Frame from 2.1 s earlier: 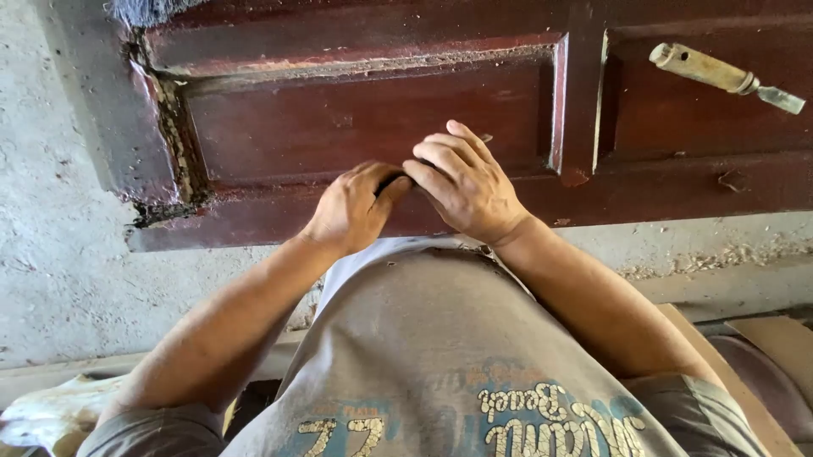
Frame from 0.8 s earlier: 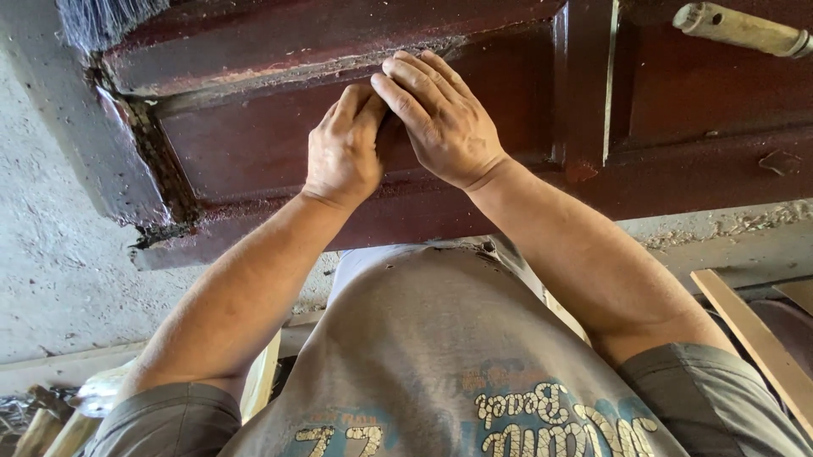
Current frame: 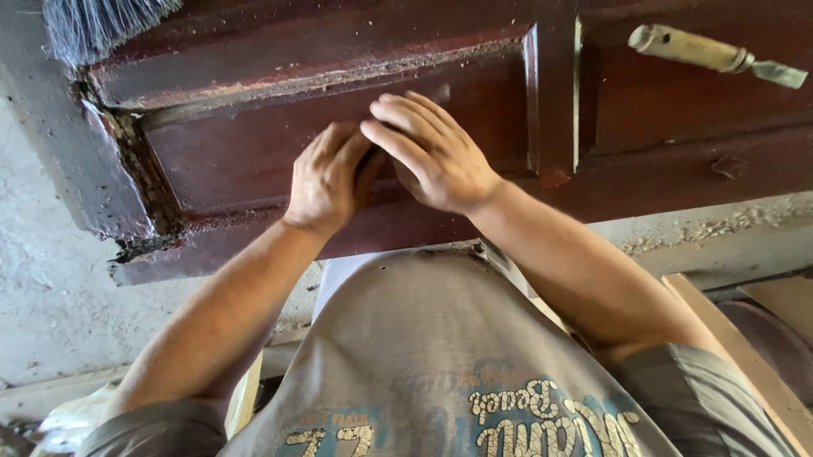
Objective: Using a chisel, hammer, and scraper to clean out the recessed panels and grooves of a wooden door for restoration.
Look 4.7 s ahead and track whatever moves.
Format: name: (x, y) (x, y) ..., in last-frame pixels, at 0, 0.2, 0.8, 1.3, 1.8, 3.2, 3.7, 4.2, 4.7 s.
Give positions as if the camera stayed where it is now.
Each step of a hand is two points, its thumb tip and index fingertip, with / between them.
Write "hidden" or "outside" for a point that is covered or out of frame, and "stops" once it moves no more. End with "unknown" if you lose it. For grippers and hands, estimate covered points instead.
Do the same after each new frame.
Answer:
black-handled scraper chisel: (379, 145) (388, 168) (385, 178) (391, 179) (373, 188) stops
wooden-handled chisel: (715, 55) (715, 55) (691, 73) outside outside outside outside outside (477, 153)
claw hammer with black and yellow grip: hidden hidden hidden hidden hidden outside outside (362, 101) (311, 296)
left hand: (378, 152)/(374, 130) (371, 189)/(369, 164) (367, 200)/(358, 175) (365, 181)/(357, 151) (712, 252)/(717, 260) outside outside (431, 233)/(398, 167) (334, 346)/(311, 365)
right hand: (400, 137)/(371, 123) (461, 127)/(456, 98) (662, 88)/(670, 44) outside outside outside outside outside (463, 137)/(458, 102)

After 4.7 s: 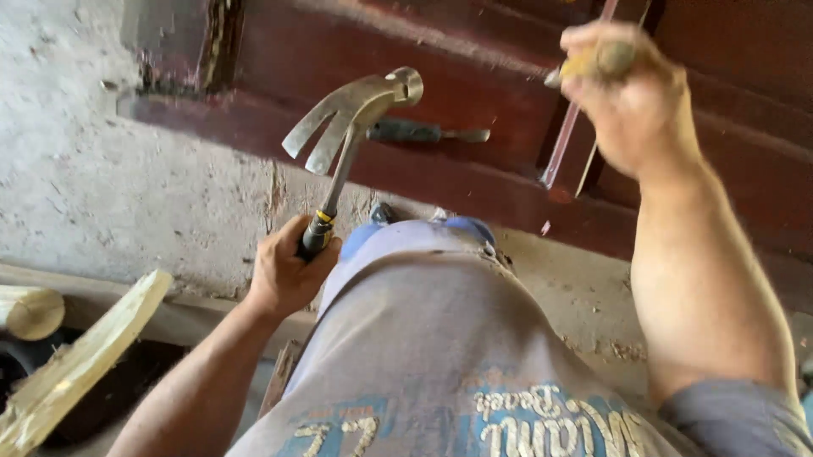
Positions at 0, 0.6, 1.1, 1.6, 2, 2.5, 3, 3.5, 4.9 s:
wooden-handled chisel: (589, 65) (518, 27) (526, 26) (537, 35) (538, 40) (539, 46) (537, 43) (525, 59) (548, 46)
claw hammer with black and yellow grip: (337, 188) (324, 227) (346, 226) (367, 203) (440, 170) (489, 124) (480, 125) (471, 129) (501, 123)
left hand: (333, 245)/(303, 252) (332, 284)/(309, 291) (355, 286)/(335, 294) (366, 265)/(352, 258) (398, 237)/(386, 229) (430, 197)/(417, 191) (430, 202)/(415, 195) (423, 206)/(408, 200) (441, 198)/(428, 190)
right hand: (563, 73)/(574, 43) (502, 34)/(516, 39) (502, 35)/(514, 29) (510, 46)/(526, 40) (530, 47)/(523, 43) (515, 54)/(528, 54) (525, 46)/(533, 36) (531, 47)/(541, 32) (528, 54)/(536, 48)

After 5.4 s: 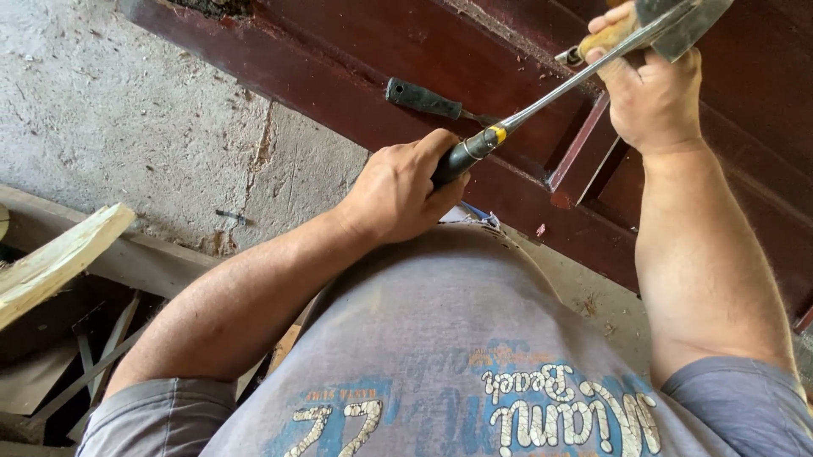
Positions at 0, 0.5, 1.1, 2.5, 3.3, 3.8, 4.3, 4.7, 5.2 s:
wooden-handled chisel: (600, 41) (605, 48) (604, 47) (603, 53) (611, 59) (608, 61) (613, 63) (618, 64) (622, 60)
claw hammer with black and yellow grip: (533, 108) (528, 108) (529, 113) (538, 117) (535, 121) (534, 129) (543, 133) (551, 130) (562, 138)
left hand: (459, 177)/(450, 165) (458, 178)/(447, 165) (459, 181)/(444, 172) (460, 178)/(453, 165) (460, 185)/(453, 171) (462, 192)/(448, 182) (466, 189)/(457, 177) (472, 184)/(463, 169) (482, 192)/(474, 174)
right hand: (585, 38)/(597, 35) (590, 49)/(600, 38) (593, 45)/(603, 33) (583, 57)/(592, 48) (601, 57)/(605, 51) (599, 56)/(608, 51) (597, 62)/(607, 49) (597, 62)/(609, 52) (599, 59)/(624, 42)

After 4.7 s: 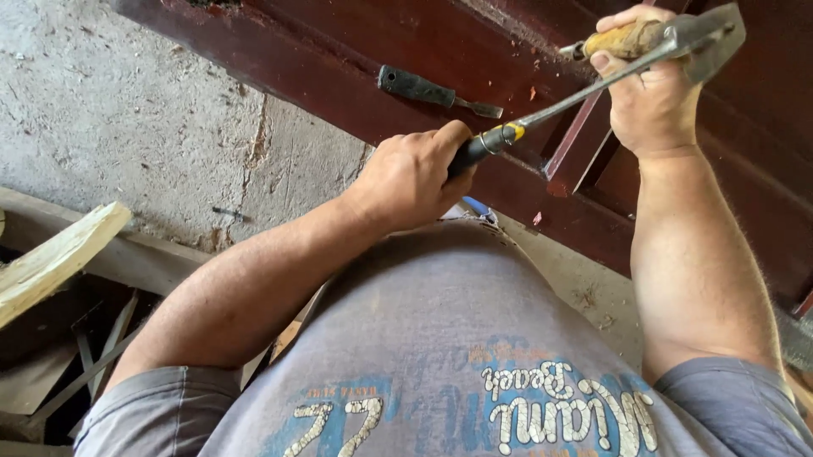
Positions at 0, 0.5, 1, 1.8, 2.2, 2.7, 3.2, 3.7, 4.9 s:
wooden-handled chisel: (615, 42) (619, 38) (622, 42) (624, 46) (627, 46) (626, 51) (625, 49) (630, 45) (634, 42)
claw hammer with black and yellow grip: (546, 112) (558, 119) (548, 110) (558, 124) (551, 116) (550, 123) (550, 121) (561, 117) (574, 116)
left hand: (466, 169)/(458, 154) (476, 177)/(468, 159) (470, 172)/(461, 160) (471, 176)/(467, 161) (473, 171)/(464, 159) (473, 178)/(458, 168) (470, 176)/(463, 162) (480, 170)/(473, 157) (493, 173)/(485, 151)
right hand: (594, 40)/(606, 29) (596, 37)/(621, 19) (609, 39)/(619, 31) (601, 47)/(620, 28) (616, 48)/(626, 30) (611, 53)/(621, 36) (611, 53)/(621, 32) (610, 44)/(625, 29) (613, 47)/(634, 24)

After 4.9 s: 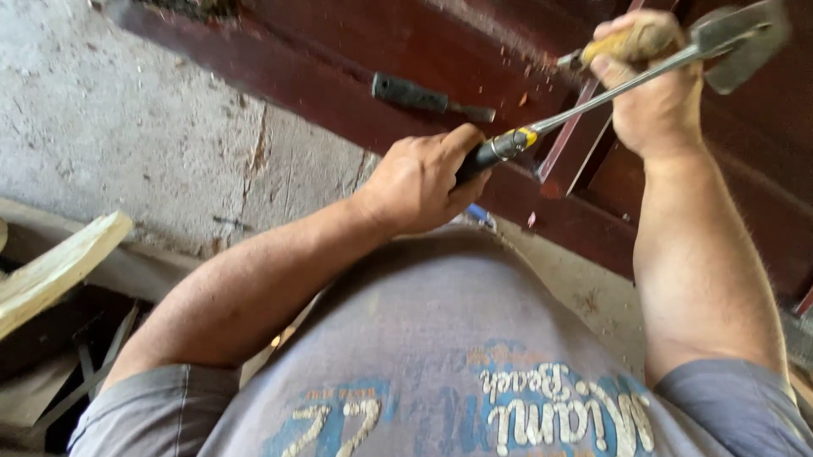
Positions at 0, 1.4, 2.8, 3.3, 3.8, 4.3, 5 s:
wooden-handled chisel: (615, 47) (595, 48) (603, 61) (516, 189) (520, 201) (519, 196) (526, 113)
claw hammer with black and yellow grip: (559, 118) (526, 105) (526, 109) (440, 109) (317, 55) (323, 43) (323, 43)
left hand: (483, 175)/(475, 154) (462, 173)/(449, 162) (460, 176)/(447, 165) (399, 182)/(388, 164) (289, 108)/(266, 96) (307, 78)/(289, 50) (523, 162)/(507, 118)
right hand: (596, 52)/(613, 30) (592, 46)/(601, 33) (603, 63)/(618, 45) (478, 200)/(467, 169) (482, 209)/(480, 172) (470, 203)/(470, 168) (523, 162)/(531, 111)

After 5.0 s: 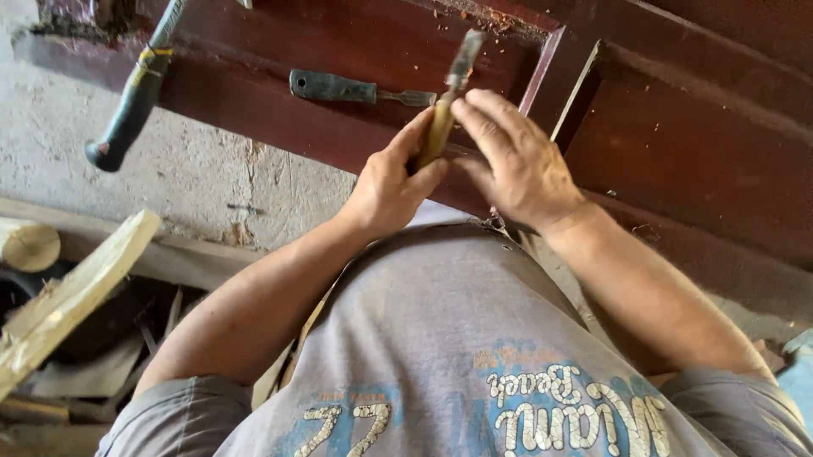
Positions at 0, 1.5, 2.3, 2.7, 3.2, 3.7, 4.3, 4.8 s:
wooden-handled chisel: (448, 104) (482, 89) (472, 88) (475, 94) (474, 92) (480, 90) (484, 87) (504, 88)
left hand: (450, 164)/(433, 109) (486, 133)/(471, 78) (473, 151)/(469, 98) (477, 147)/(464, 91) (473, 147)/(464, 91) (481, 145)/(471, 90) (486, 140)/(476, 84) (496, 134)/(494, 83)
right hand: (450, 165)/(452, 102) (484, 130)/(498, 70) (482, 132)/(487, 78) (486, 133)/(488, 77) (488, 132)/(487, 79) (495, 124)/(495, 78) (496, 121)/(499, 73) (504, 112)/(511, 66)

